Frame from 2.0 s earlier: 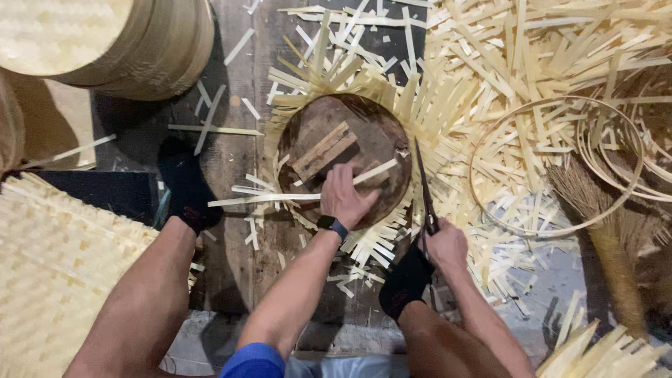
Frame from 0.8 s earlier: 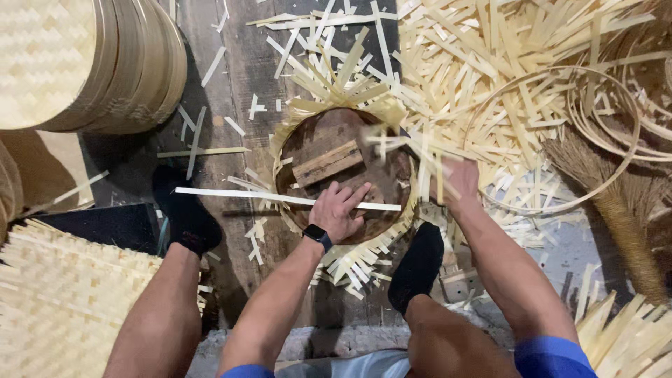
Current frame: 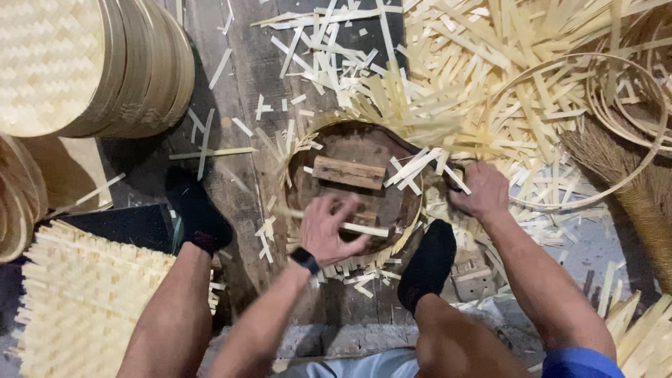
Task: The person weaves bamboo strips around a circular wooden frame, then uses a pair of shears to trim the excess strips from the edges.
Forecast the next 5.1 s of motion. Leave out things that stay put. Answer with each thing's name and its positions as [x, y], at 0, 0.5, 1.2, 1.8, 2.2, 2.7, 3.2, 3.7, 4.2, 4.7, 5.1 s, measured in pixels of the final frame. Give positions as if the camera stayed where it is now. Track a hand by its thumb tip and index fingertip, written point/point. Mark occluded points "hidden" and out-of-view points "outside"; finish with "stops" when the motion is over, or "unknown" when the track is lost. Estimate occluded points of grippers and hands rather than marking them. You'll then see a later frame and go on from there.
black metal shears: [449, 170] [449, 168] [421, 152] [432, 168] [409, 156] [406, 161] [407, 158] [407, 161] [400, 153] [411, 164] [429, 174]
round wooden mold with two handles: [353, 189] [351, 190] [350, 195] [346, 200] [343, 196] [345, 199] [345, 199] [347, 201] [345, 197] [342, 195] [346, 200]
round woven bamboo tray: [353, 189] [351, 190] [350, 195] [346, 200] [343, 196] [345, 199] [345, 199] [347, 201] [345, 197] [342, 195] [346, 200]
long bamboo strip: [315, 218] [295, 259] [284, 244] [301, 217] [322, 226] [322, 229] [322, 226] [302, 215] [334, 293] [322, 270] [310, 268]
left hand: [356, 237]/[358, 205] [366, 209]/[331, 203] [356, 222]/[340, 212] [339, 222]/[327, 209] [383, 211]/[329, 175] [370, 232]/[344, 180] [361, 245]/[356, 190] [345, 248]/[365, 200] [373, 242]/[310, 243] [357, 222]/[299, 225] [356, 229]/[300, 217]
right hand: [451, 193]/[472, 185] [445, 190]/[468, 183] [439, 169]/[456, 152] [443, 171]/[461, 171] [424, 167]/[443, 154] [429, 170]/[444, 161] [426, 168]/[446, 169] [425, 170]/[443, 161] [421, 170]/[442, 157] [427, 186]/[455, 181] [435, 192]/[466, 185]

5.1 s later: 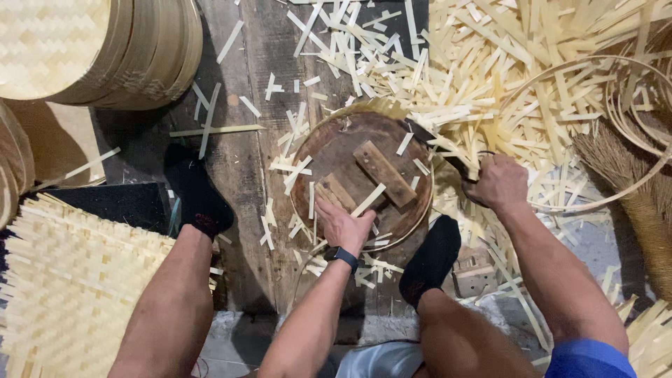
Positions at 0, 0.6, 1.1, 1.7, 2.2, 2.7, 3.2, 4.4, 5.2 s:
black metal shears: [452, 156] [459, 149] [483, 135] [478, 136] [478, 136] [478, 136] [478, 136] [437, 144] [440, 145]
round wooden mold with two handles: [361, 178] [366, 179] [374, 190] [371, 193] [364, 186] [364, 177] [361, 167] stops
round woven bamboo tray: [361, 178] [366, 179] [374, 190] [371, 193] [364, 186] [364, 177] [361, 167] stops
long bamboo strip: [320, 246] [328, 229] [314, 133] [299, 140] [239, 152] [209, 223] [308, 231] [303, 221] [307, 223]
left hand: [370, 210]/[312, 193] [365, 205]/[309, 177] [378, 142]/[366, 117] [361, 142]/[351, 126] [312, 147]/[308, 141] [296, 195]/[289, 199] [328, 234]/[321, 231] [349, 185]/[310, 155] [351, 191]/[314, 154]
right hand: [454, 176]/[486, 171] [474, 167]/[489, 153] [453, 179]/[475, 162] [429, 178]/[433, 176] [435, 200]/[437, 197] [426, 213]/[429, 212] [418, 208]/[423, 210] [452, 170]/[478, 160] [451, 173]/[474, 166]

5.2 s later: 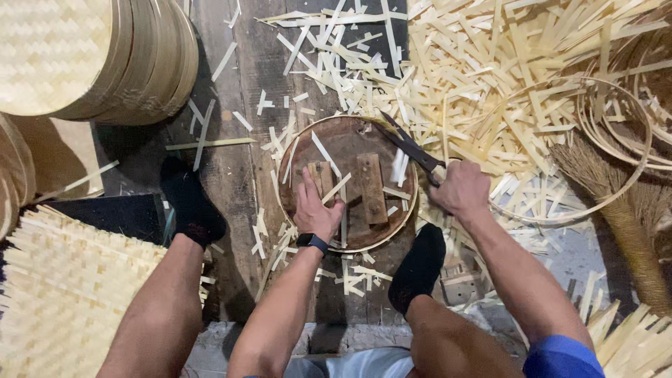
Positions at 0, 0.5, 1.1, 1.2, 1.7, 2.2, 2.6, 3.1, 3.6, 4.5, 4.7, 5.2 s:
black metal shears: [421, 158] [421, 148] [417, 150] [430, 145] [448, 138] stops
round wooden mold with two handles: [346, 184] [353, 187] [352, 193] [353, 194] [353, 199] [352, 197] [357, 196] [357, 193] [349, 197] [428, 235] [413, 224] [408, 203]
round woven bamboo tray: [346, 184] [353, 187] [352, 193] [353, 194] [353, 199] [352, 197] [357, 196] [357, 193] [349, 197] [329, 168] [259, 134] [323, 169]
long bamboo strip: [293, 231] [295, 227] [289, 216] [288, 216] [321, 139] [332, 140] [319, 134] [534, 299] stops
left hand: [338, 202]/[301, 167] [341, 206]/[308, 167] [340, 206]/[317, 163] [340, 206]/[317, 163] [377, 145]/[381, 132] [393, 143]/[379, 134] [365, 135]/[370, 125] [381, 163]/[381, 146] [279, 185]/[283, 196] [277, 183]/[266, 151] [165, 132]/[173, 127] [236, 130]/[250, 135]
right hand: [433, 183]/[454, 177] [433, 170]/[455, 158] [432, 168]/[453, 163] [443, 170]/[465, 171] [430, 189]/[440, 182] [414, 196]/[419, 199] [463, 160]/[480, 154] [512, 312]/[519, 307] [396, 238]/[402, 217] [468, 202]/[433, 197] [442, 201]/[409, 201] [432, 208]/[421, 200]

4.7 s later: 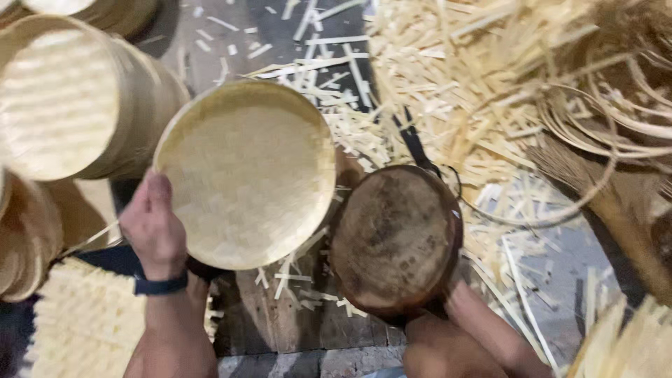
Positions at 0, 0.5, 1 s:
round wooden mold with two handles: [395, 240] [387, 221] [369, 269]
round woven bamboo tray: [246, 174] [311, 202] [325, 199]
left hand: [161, 177]/[169, 174] [230, 175]/[243, 179] [305, 176]/[291, 164]
right hand: [423, 217]/[394, 222] [416, 226]/[405, 220] [404, 252]/[409, 242]

